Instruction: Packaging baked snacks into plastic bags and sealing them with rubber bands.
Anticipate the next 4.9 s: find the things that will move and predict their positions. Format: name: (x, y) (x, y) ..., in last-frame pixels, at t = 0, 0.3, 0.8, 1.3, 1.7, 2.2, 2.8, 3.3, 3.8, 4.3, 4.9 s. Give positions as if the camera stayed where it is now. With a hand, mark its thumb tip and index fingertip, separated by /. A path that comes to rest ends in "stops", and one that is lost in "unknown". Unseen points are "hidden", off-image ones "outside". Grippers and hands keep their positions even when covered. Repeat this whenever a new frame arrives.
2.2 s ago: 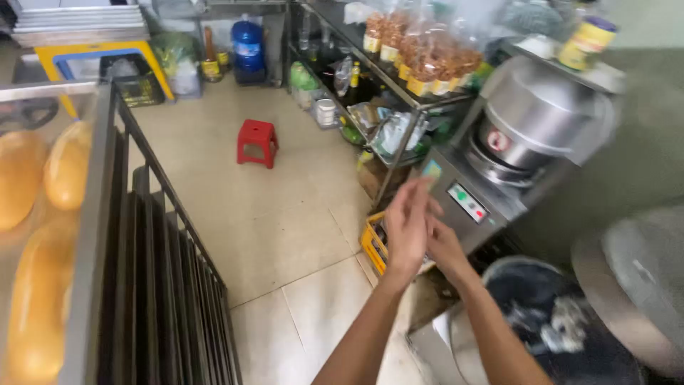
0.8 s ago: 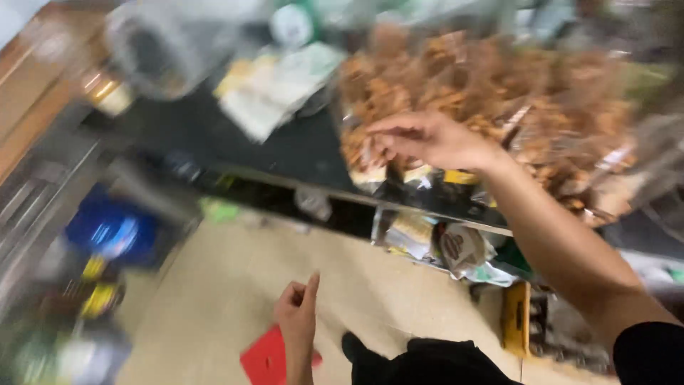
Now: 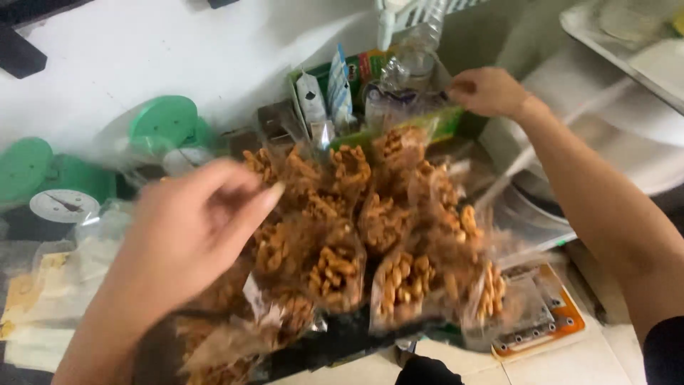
white and purple salt bag: (391, 107) (397, 95) (441, 80) (435, 72) (430, 66) (415, 67) stops
lime green plastic scraper: hidden hidden (374, 118) (374, 118) (369, 117) (379, 97) (361, 94) stops
blue and white striped pouch: (340, 88) (340, 88) (340, 88) (340, 88) (340, 88) (351, 44) (339, 52) stops
small yellow tape roll: hidden hidden hidden hidden hidden (375, 138) (375, 138) (375, 138) (362, 118) (352, 96) (352, 96)
left hand: (270, 205)/(263, 208) (354, 100)/(348, 103) (353, 74)/(368, 71) (357, 94)/(362, 92) (334, 109)/(348, 102) (348, 91)/(351, 92) (331, 92)/(336, 92) stops
right hand: (449, 92)/(450, 82) (412, 95)/(421, 70) (476, 64)/(482, 66) unknown

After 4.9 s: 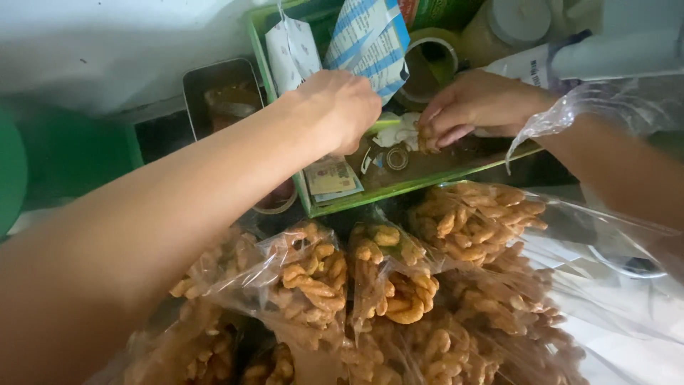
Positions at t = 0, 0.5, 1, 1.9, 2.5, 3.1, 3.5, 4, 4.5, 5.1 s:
white and purple salt bag: (526, 67) (526, 67) (526, 67) (526, 67) (488, 100) (495, 88) (504, 89) (488, 80) (479, 84) (469, 89)
lime green plastic scraper: (385, 124) hidden hidden hidden (347, 169) stops
blue and white striped pouch: (368, 45) (377, 44) (384, 52) (391, 50) (386, 39) (386, 39) (386, 39) (355, 60) (340, 81) (359, 68)
loose bunch of yellow rubber bands: (426, 137) (439, 129) (435, 137) (427, 152) (492, 120) (489, 123) (496, 121) (489, 111) (479, 116) (467, 121)
left hand: (341, 135)/(346, 126) (339, 141)/(348, 139) (373, 135)/(367, 140) (367, 133)/(364, 140) (385, 163)/(393, 151) (388, 131)/(414, 118) (391, 149)/(395, 139) (404, 102)/(399, 108) (403, 93)/(410, 93) (386, 120)/(393, 103)
right hand: (433, 129)/(424, 131) (451, 114)/(439, 116) (412, 151)/(406, 146) (430, 145)/(419, 142) (523, 102)/(506, 96) (522, 105)/(506, 104) (522, 98)/(506, 99) (526, 94)/(512, 89) unknown

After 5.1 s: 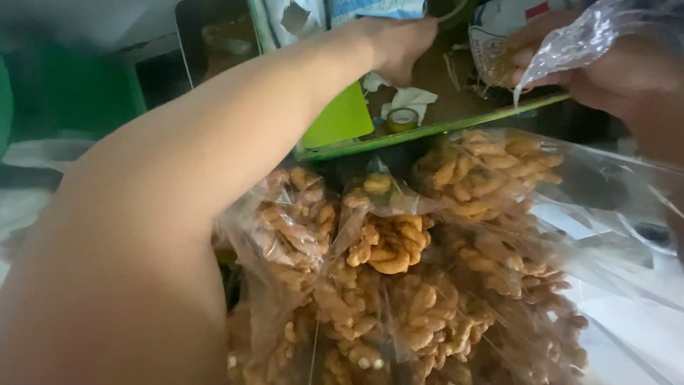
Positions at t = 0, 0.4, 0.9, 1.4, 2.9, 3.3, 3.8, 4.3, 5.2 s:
white and purple salt bag: (504, 30) (511, 28) (513, 24) (506, 17) (524, 30) (524, 30) hidden hidden hidden
blue and white striped pouch: (374, 9) (387, 10) (376, 1) outside outside outside hidden hidden hidden
loose bunch of yellow rubber bands: (500, 71) (497, 69) (495, 61) hidden (551, 40) (551, 135) outside outside outside
small bunch of yellow rubber bands: hidden hidden hidden hidden (429, 42) (226, 164) outside outside outside
left hand: (406, 73)/(415, 52) (407, 75)/(419, 50) (415, 57)/(421, 38) (422, 75)/(420, 58) (432, 74)/(425, 56) (194, 280)/(206, 219) outside outside outside
right hand: (536, 40)/(526, 41) (533, 43)/(523, 42) (530, 50)/(519, 46) (521, 43)/(505, 32) (608, 21)/(591, 25) (641, 126)/(595, 76) outside outside outside

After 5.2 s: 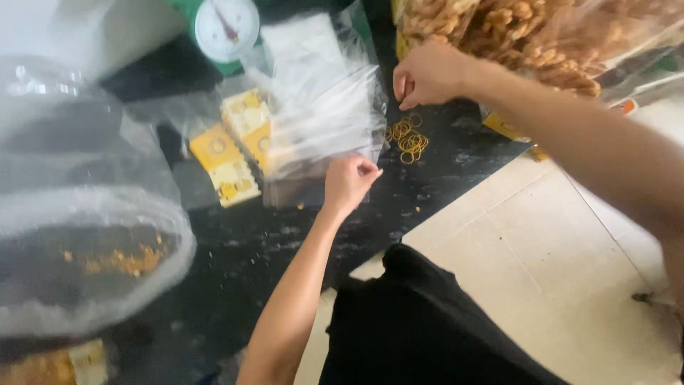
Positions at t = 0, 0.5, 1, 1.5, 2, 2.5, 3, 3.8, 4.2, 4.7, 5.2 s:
clear bag of twisted snacks: (427, 21) (455, 4) (433, 56) (289, 129) (324, 91) (368, 80) (366, 84) (381, 92) (365, 94) (377, 113) (377, 134)
single yellow rubber band: hidden hidden hidden hidden hidden hidden hidden hidden (411, 124) (414, 61) (402, 71)
left hand: (379, 171)/(374, 173) (415, 66)/(411, 61) outside (165, 102)/(163, 41) (289, 10)/(290, 4) outside (360, 24)/(356, 13) (366, 55)/(368, 51) (352, 52)/(353, 48) (372, 67)/(373, 61) (378, 99)/(376, 92)
right hand: (408, 114)/(407, 105) outside outside (337, 18)/(335, 31) (369, 1)/outside (377, 54)/(371, 25) (366, 45)/(369, 36) (377, 44)/(382, 30) (415, 121)/(416, 114) (422, 56)/(427, 52) (418, 65)/(407, 39)

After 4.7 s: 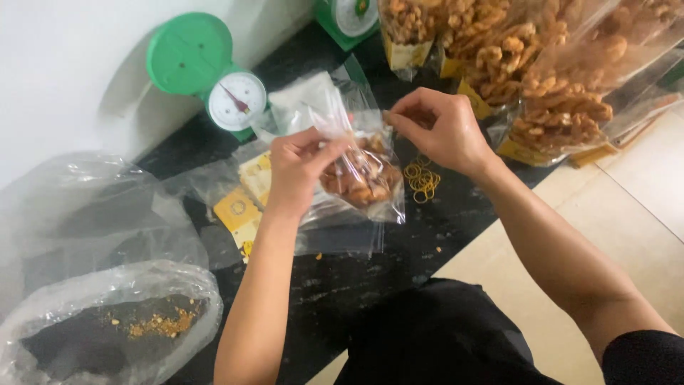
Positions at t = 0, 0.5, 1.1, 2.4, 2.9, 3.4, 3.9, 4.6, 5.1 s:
clear bag of twisted snacks: (361, 173) (362, 196) (353, 118) (338, 134) (355, 153) (343, 147) (356, 129) (350, 147) (342, 128)
single yellow rubber band: (387, 125) (372, 143) hidden (344, 84) (352, 81) (359, 79) (364, 78) hidden hidden
left hand: (343, 144)/(344, 137) (350, 173)/(348, 167) (347, 93)/(342, 98) (330, 83)/(330, 92) (349, 71)/(331, 100) (329, 79)/(323, 90) (330, 74)/(325, 89) (339, 97)/(331, 101) (292, 92)/(302, 107)
right hand: (394, 121)/(399, 115) (386, 135)/(370, 116) (397, 160)/(391, 182) (387, 87)/(377, 114) (347, 112)/(342, 110) (347, 137)/(368, 135) (373, 89)/(351, 62) (340, 121)/(330, 67) (333, 104)/(330, 87)

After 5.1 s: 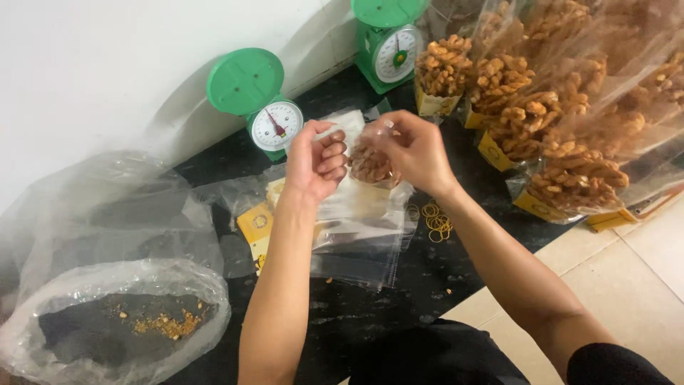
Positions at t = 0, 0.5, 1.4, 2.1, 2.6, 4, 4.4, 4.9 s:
clear bag of twisted snacks: (373, 163) (331, 79) (324, 55) stops
clear bag of twisted snacks: (444, 68) (444, 68) (444, 70) (359, 186) (373, 195) (395, 178) (409, 184) (398, 180)
left hand: (333, 125)/(339, 139) (304, 179)/(312, 175) (338, 158)/(345, 156) (329, 161)/(320, 105) (325, 158)/(330, 135) (390, 135)/(394, 126) stops
right hand: (369, 140)/(368, 125) (309, 27)/(304, 7) (436, 14)/(446, 6) (385, 128)/(371, 123) (392, 149)/(382, 147) (401, 156)/(401, 137) (404, 155)/(405, 142) (395, 156)/(402, 136)

